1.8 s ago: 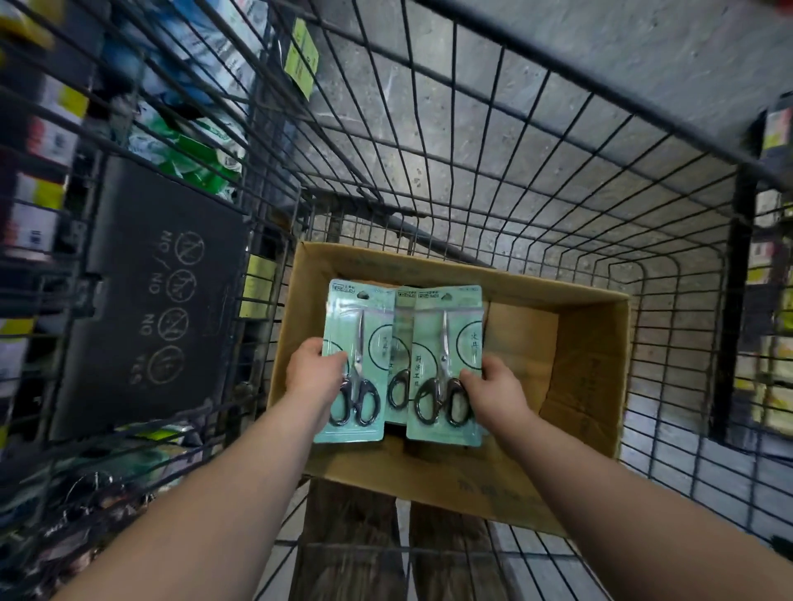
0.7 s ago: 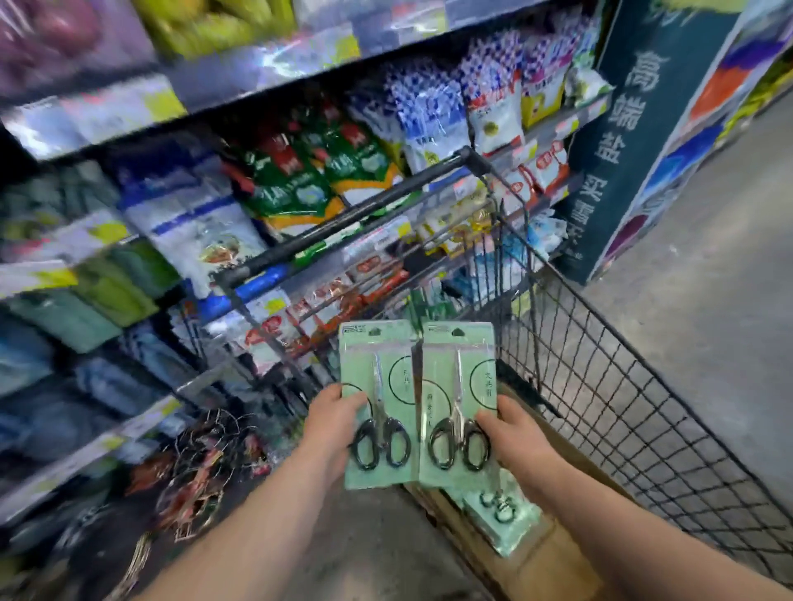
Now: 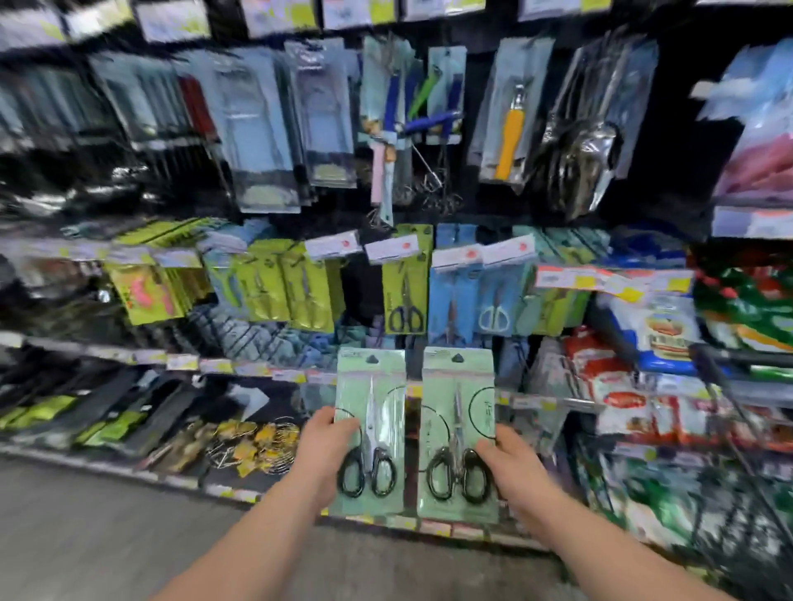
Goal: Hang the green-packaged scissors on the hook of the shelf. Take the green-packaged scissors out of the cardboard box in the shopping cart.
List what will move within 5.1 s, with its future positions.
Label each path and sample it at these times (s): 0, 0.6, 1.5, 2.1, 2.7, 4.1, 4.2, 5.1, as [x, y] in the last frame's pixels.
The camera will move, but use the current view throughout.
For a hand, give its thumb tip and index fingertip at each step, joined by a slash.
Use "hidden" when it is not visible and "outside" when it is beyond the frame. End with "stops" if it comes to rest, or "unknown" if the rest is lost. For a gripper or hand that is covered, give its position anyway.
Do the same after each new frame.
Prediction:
green-packaged scissors: [457, 434] [347, 334] [346, 303] [350, 280] hidden hidden hidden hidden
green-packaged scissors: [369, 431] [269, 365] [288, 317] [310, 321] [333, 308] [337, 278] [337, 278] hidden
left hand: [356, 427]/[360, 422] [260, 370]/[266, 362] [283, 317]/[283, 318] [303, 327]/[310, 319] [332, 306]/[332, 304] [351, 329]/[358, 295] [361, 337]/[370, 302] outside
right hand: [477, 444]/[471, 442] [361, 335]/[367, 331] [355, 304]/[367, 304] [341, 307]/[345, 304] [347, 304]/[356, 316] [372, 329]/[388, 305] [382, 343]/[400, 317] outside

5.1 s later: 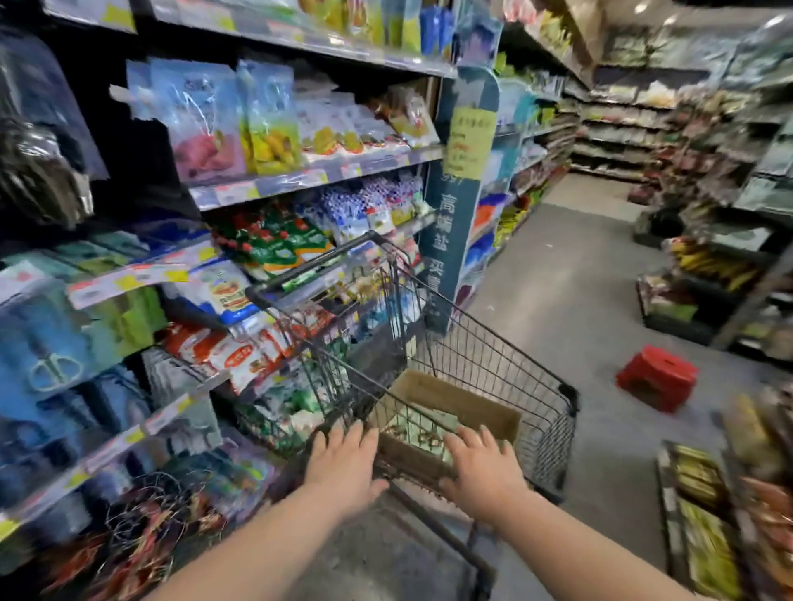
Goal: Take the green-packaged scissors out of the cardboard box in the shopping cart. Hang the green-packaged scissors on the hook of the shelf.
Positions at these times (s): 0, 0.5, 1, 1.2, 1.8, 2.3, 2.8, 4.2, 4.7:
green-packaged scissors: [431, 434] [431, 434] [431, 434] [431, 434] [431, 434] [436, 434] [437, 437] [466, 448] [450, 391]
green-packaged scissors: hidden hidden hidden hidden hidden hidden hidden [438, 434] [415, 378]
left hand: [389, 473]/[374, 417] [445, 423]/[437, 384] [423, 369]/[421, 347] [420, 374]/[419, 357] [419, 401]/[413, 392] [416, 426]/[410, 419] [425, 429]/[420, 424] [431, 428]/[426, 430] [409, 379]/[412, 380]
right hand: [435, 474]/[444, 423] [493, 435]/[498, 404] [455, 385]/[466, 368] [454, 390]/[464, 377] [450, 419]/[455, 416] [441, 432]/[457, 444] [439, 430]/[450, 441] [472, 446]/[473, 448] [459, 387]/[458, 387]

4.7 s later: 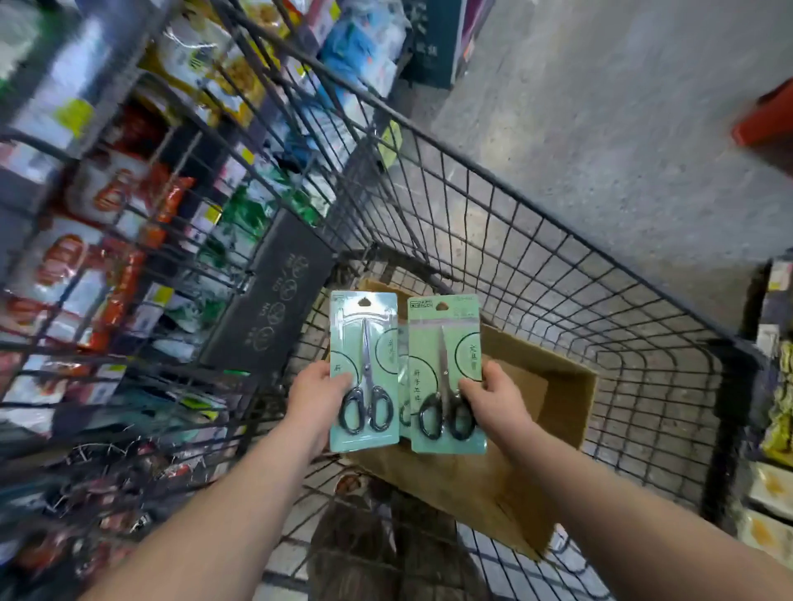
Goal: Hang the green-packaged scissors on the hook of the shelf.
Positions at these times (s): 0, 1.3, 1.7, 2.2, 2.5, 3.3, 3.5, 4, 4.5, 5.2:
green-packaged scissors: [445, 373] hidden hidden hidden hidden outside hidden hidden hidden hidden
green-packaged scissors: [364, 369] hidden hidden hidden hidden hidden hidden hidden hidden outside

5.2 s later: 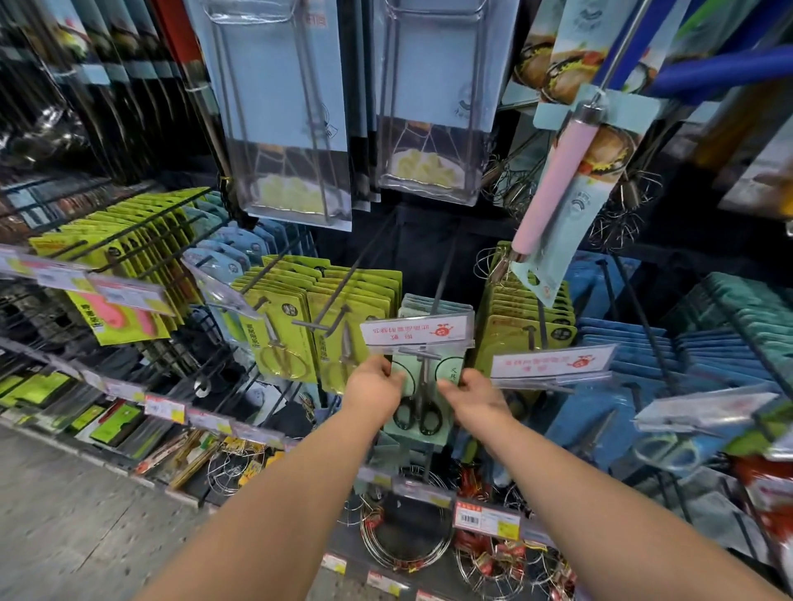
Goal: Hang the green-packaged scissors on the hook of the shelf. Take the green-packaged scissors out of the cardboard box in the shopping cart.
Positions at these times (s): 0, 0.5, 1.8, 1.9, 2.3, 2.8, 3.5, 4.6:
green-packaged scissors: [425, 374] [429, 357] stops
left hand: [397, 369]/[391, 369] [407, 429]/[393, 374] unknown
right hand: [436, 376]/[450, 374] [455, 436]/[477, 390] unknown

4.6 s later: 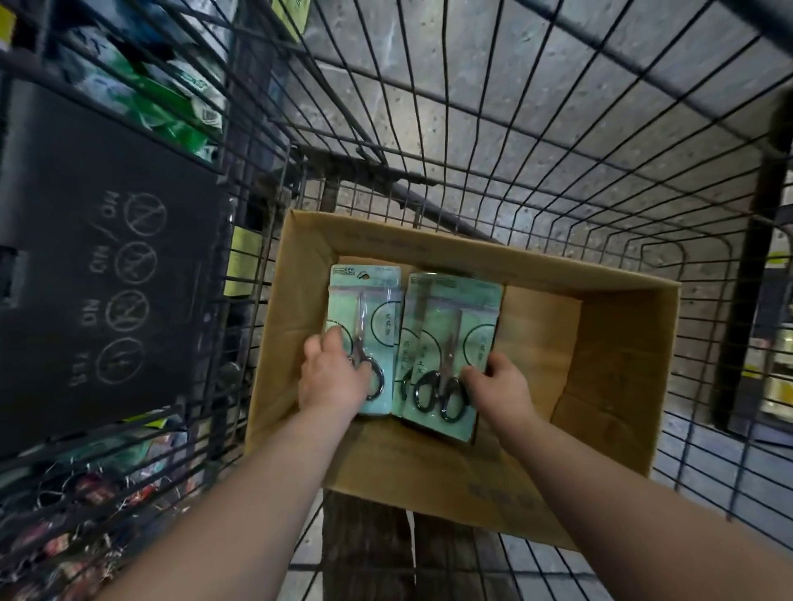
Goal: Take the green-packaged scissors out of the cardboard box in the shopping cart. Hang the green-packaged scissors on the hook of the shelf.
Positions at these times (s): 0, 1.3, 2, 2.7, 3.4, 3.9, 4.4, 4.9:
green-packaged scissors: [449, 356] [400, 431] hidden hidden hidden hidden hidden hidden
green-packaged scissors: [363, 338] [176, 496] hidden hidden hidden hidden hidden hidden
left hand: [365, 357]/[337, 325] [146, 551]/[174, 507] unknown
right hand: [467, 366]/[466, 355] [433, 408]/[422, 352] unknown

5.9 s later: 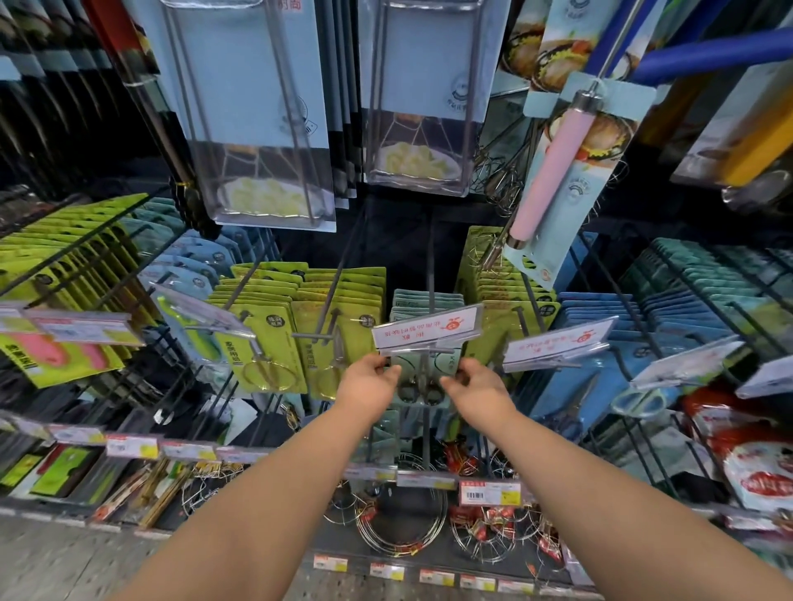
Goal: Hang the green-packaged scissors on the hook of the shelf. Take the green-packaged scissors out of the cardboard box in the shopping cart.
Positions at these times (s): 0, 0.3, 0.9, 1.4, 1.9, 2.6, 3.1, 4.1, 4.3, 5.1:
left hand: [395, 362]/[382, 355] [407, 404]/[391, 365] [513, 579]/[518, 490] outside unknown
right hand: [441, 374]/[455, 360] [460, 411]/[467, 367] outside/[624, 574] outside unknown

